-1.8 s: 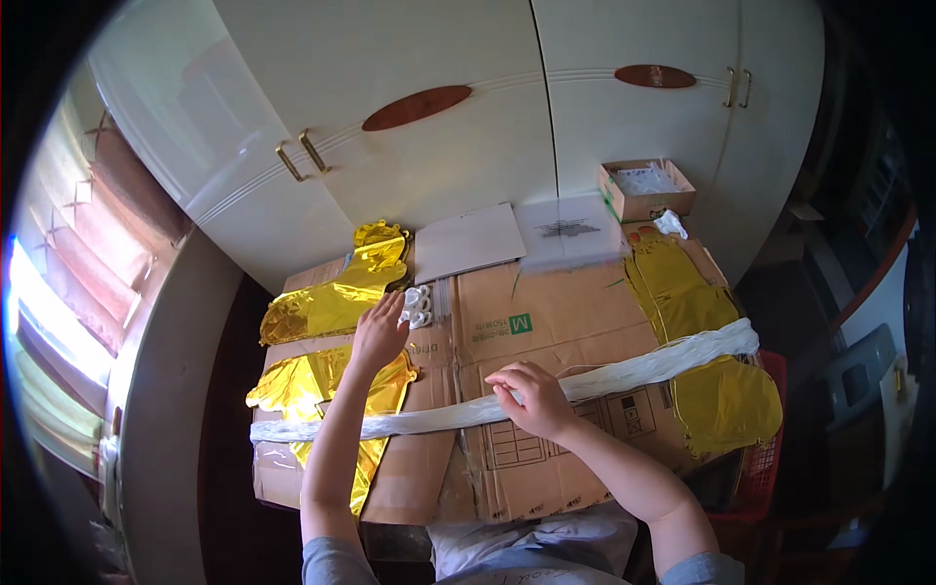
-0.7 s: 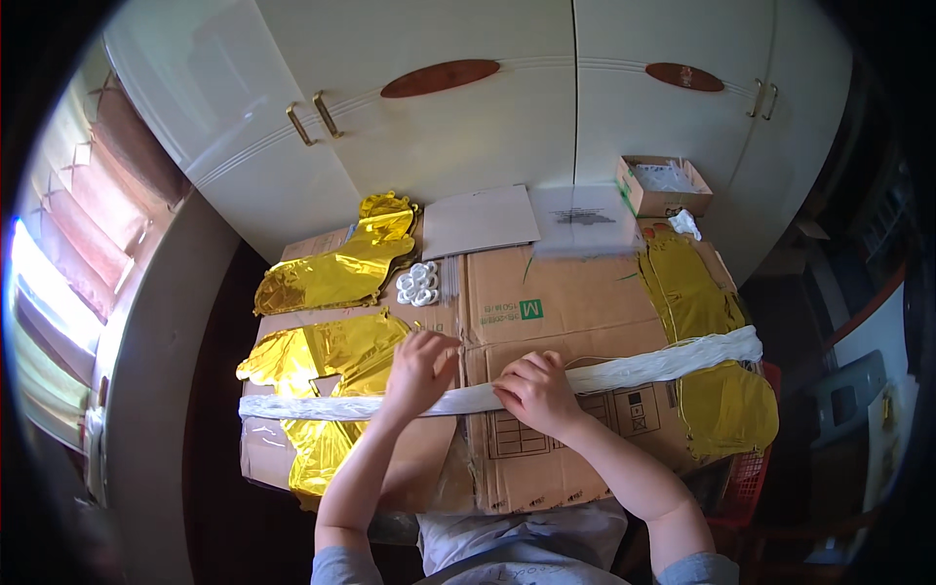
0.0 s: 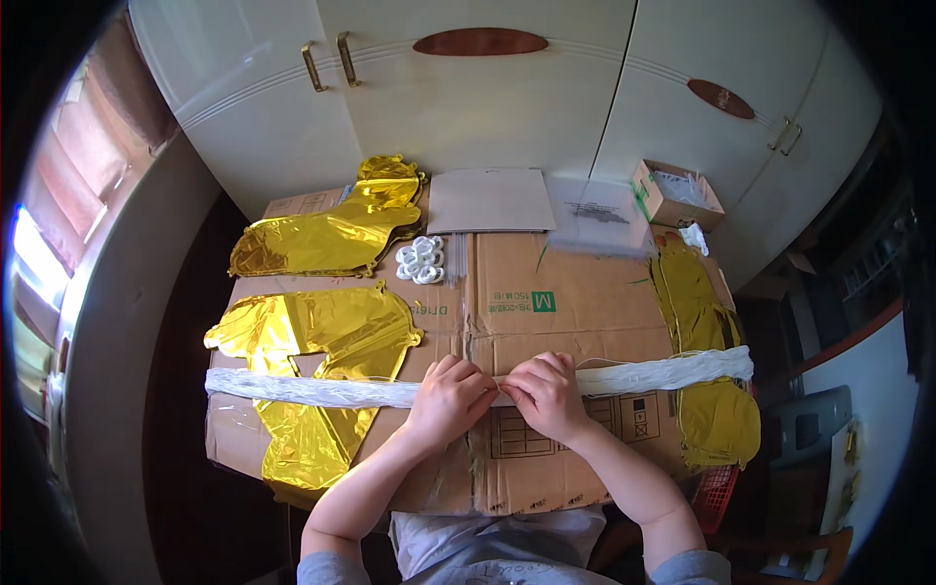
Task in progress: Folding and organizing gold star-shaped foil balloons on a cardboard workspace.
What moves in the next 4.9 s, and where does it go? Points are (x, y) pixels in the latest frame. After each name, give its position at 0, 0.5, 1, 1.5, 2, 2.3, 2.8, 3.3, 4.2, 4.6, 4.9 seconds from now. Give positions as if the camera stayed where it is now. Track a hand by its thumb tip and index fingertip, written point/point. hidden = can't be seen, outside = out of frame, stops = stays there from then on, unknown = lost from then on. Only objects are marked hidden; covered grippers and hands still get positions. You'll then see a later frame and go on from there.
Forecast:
white ribbon strand: hidden hidden (488, 409) (497, 381) (501, 402) (482, 388) (504, 401) (502, 423) (484, 391) (497, 393) (494, 386)
left hand: (490, 397)/(489, 387) (499, 401)/(498, 391) (470, 408)/(480, 408) (444, 367)/(437, 373) (457, 379)/(458, 384) (454, 389)/(471, 366) (488, 413)/(496, 394) (474, 419)/(484, 411) (477, 407)/(493, 406) (482, 409)/(497, 409) (487, 408)/(502, 402)
right hand: (506, 386)/(511, 386) (516, 385)/(520, 384) (502, 423)/(494, 410) (547, 379)/(550, 384) (522, 409)/(523, 407) (502, 421)/(505, 413) (506, 424)/(511, 419) (515, 420)/(519, 419) (504, 417)/(508, 414) stops

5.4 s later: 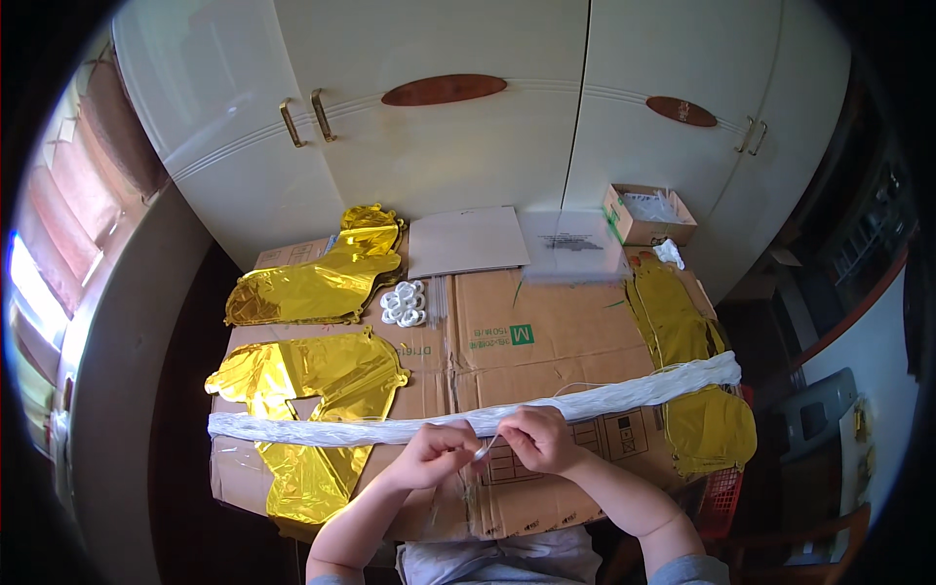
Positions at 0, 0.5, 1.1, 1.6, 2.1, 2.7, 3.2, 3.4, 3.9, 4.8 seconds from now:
white ribbon strand: (481, 452) (474, 424) (478, 414) (480, 424) (484, 431) (481, 427) (475, 428) (476, 418) (424, 297) (412, 303)
left hand: (462, 446)/(477, 451) (467, 437)/(482, 426) (472, 435)/(488, 414) (469, 444)/(490, 424) (482, 442)/(484, 434) (478, 435)/(488, 432) (475, 432)/(472, 423) (463, 409)/(457, 401) (417, 376)/(409, 371) (429, 381)/(424, 377)
right hand: (494, 437)/(497, 434) (485, 444)/(489, 441) (491, 434)/(489, 430) (489, 435)/(490, 428) (489, 432)/(498, 426) (495, 430)/(484, 418) (489, 437)/(486, 433) (482, 417)/(479, 417) (423, 296)/(427, 297) (414, 307)/(413, 301)

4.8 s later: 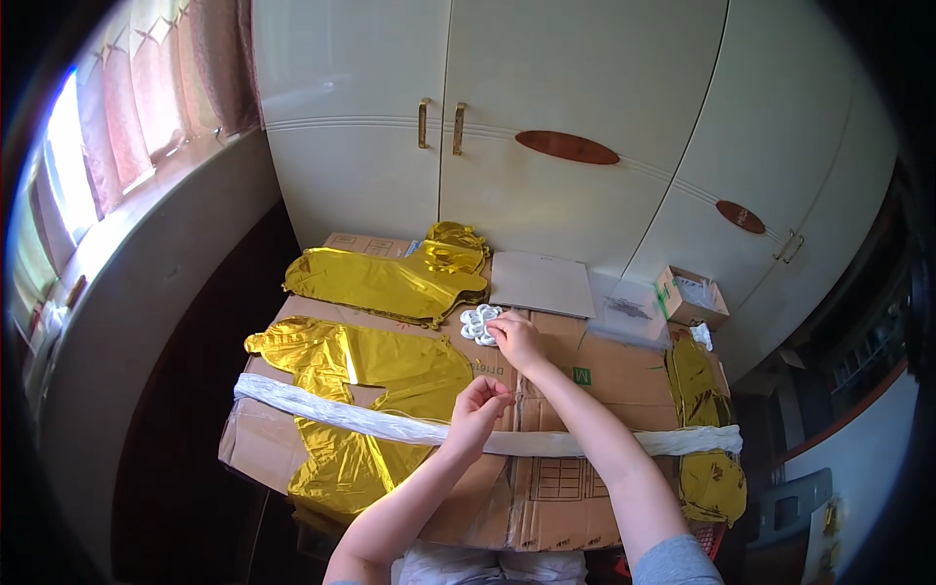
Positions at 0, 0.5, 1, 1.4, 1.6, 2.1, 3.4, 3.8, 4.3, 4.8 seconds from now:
white ribbon strand: hidden hidden hidden hidden hidden (579, 437) (600, 419) (564, 442) (553, 454) (529, 419)
left hand: (508, 396)/(504, 392) (516, 404)/(514, 401) (536, 433)/(536, 429) (541, 455)/(544, 447) (541, 458)/(546, 448) (540, 453)/(544, 445) (547, 442)/(545, 408) (559, 459)/(560, 439) (541, 461)/(531, 466) (464, 384)/(468, 392)
right hand: (490, 329)/(489, 323) (522, 383)/(521, 378) (569, 443)/(571, 433) (565, 455)/(572, 448) (565, 455)/(570, 448) (571, 441)/(577, 439) (642, 399)/(636, 407) (573, 437)/(572, 439) (559, 460)/(557, 454) (567, 438)/(568, 441)

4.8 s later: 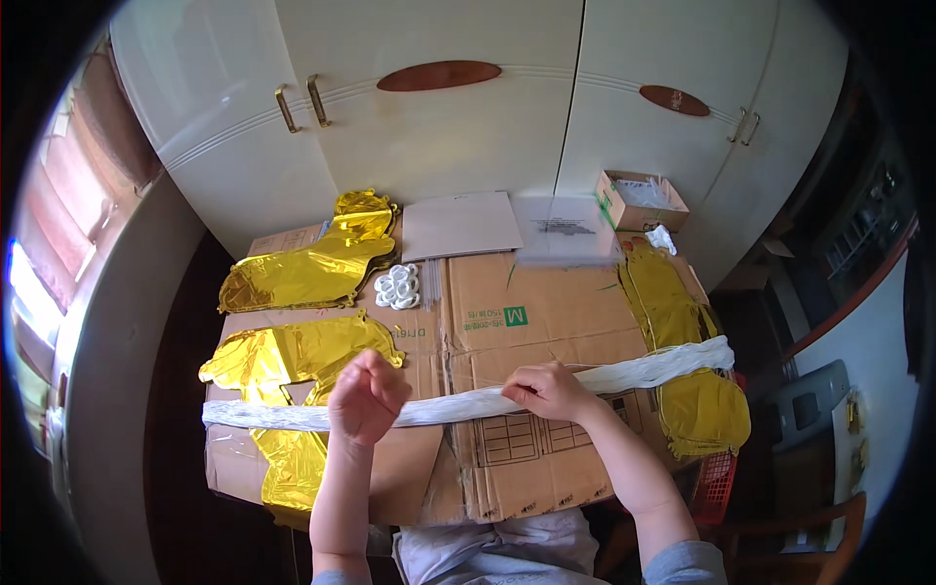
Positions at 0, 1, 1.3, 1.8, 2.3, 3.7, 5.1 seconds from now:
white ribbon strand: (446, 383) (457, 365) (456, 392) (447, 366) (462, 370) (478, 417) (485, 410)
left hand: (355, 365)/(365, 372) (429, 380)/(424, 342) (397, 399)/(412, 396) (435, 394)/(448, 384) (452, 398)/(463, 380) (461, 413)/(471, 411) (466, 419)/(484, 408)
right hand: (503, 393)/(509, 394) (503, 401)/(507, 398) (499, 388)/(501, 389) (490, 399)/(493, 397) (487, 414)/(487, 413) (493, 408)/(492, 405) (492, 405)/(492, 402)

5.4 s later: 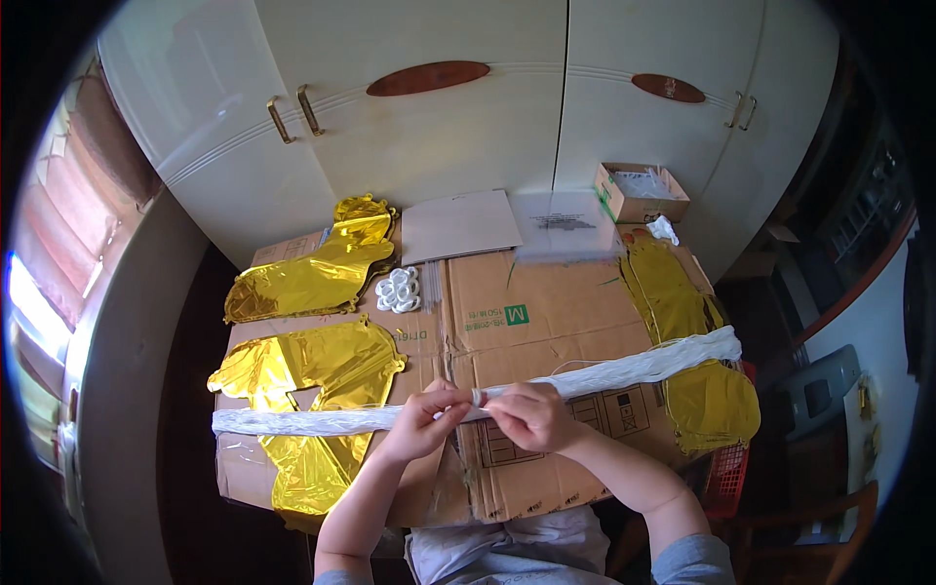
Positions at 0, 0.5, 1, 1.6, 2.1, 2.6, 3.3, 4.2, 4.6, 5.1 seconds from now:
white ribbon strand: (477, 396) (478, 388) (483, 412) (478, 398) (480, 399) (464, 388) (405, 276) (399, 277) hidden hidden
left hand: (464, 410)/(478, 400) (471, 409)/(482, 385) (484, 420)/(486, 414) (481, 412)/(488, 410) (473, 407)/(484, 402) (462, 396)/(453, 381) (406, 356)/(399, 350) (413, 356)/(409, 349) (424, 366)/(422, 359) (470, 400)/(468, 392)
right hand: (491, 411)/(490, 409) (488, 405)/(490, 402) (484, 413)/(496, 404) (485, 405)/(487, 399) (489, 407)/(481, 396) (474, 383)/(468, 382) (406, 277)/(411, 273) (401, 304)/(392, 286) (441, 334)/(432, 315) (509, 398)/(510, 392)

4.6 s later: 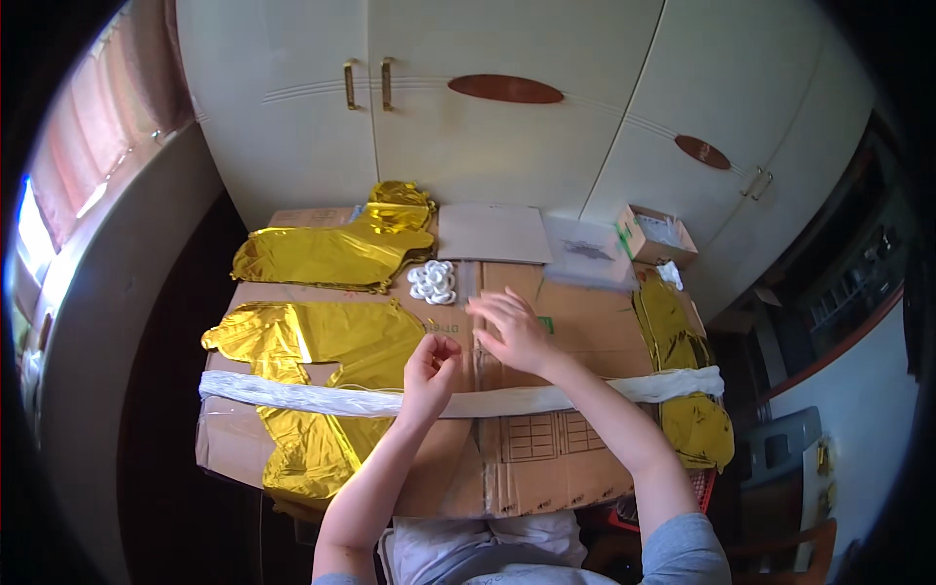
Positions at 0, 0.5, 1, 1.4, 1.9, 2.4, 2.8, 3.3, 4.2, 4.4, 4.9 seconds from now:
white ribbon strand: hidden hidden (518, 409) (526, 414) (491, 378) (506, 387) hidden hidden (483, 339) (484, 401) (489, 389)
left hand: (458, 358)/(457, 350) (497, 396)/(497, 389) (519, 425)/(520, 417) (522, 423)/(525, 418) (444, 355)/(451, 346) (477, 386)/(474, 397) (491, 385)/(485, 386) (488, 382)/(485, 375) (485, 379)/(489, 353) (481, 398)/(483, 386) (491, 393)/(491, 398)
right hand: (477, 330)/(472, 310) (530, 400)/(531, 395) (523, 414)/(522, 403) (516, 431)/(507, 411) (530, 393)/(538, 386) (540, 386)/(555, 389) (533, 398)/(544, 395) (527, 399)/(539, 395) (521, 405)/(532, 401) (526, 396)/(536, 394) (518, 407)/(526, 404)

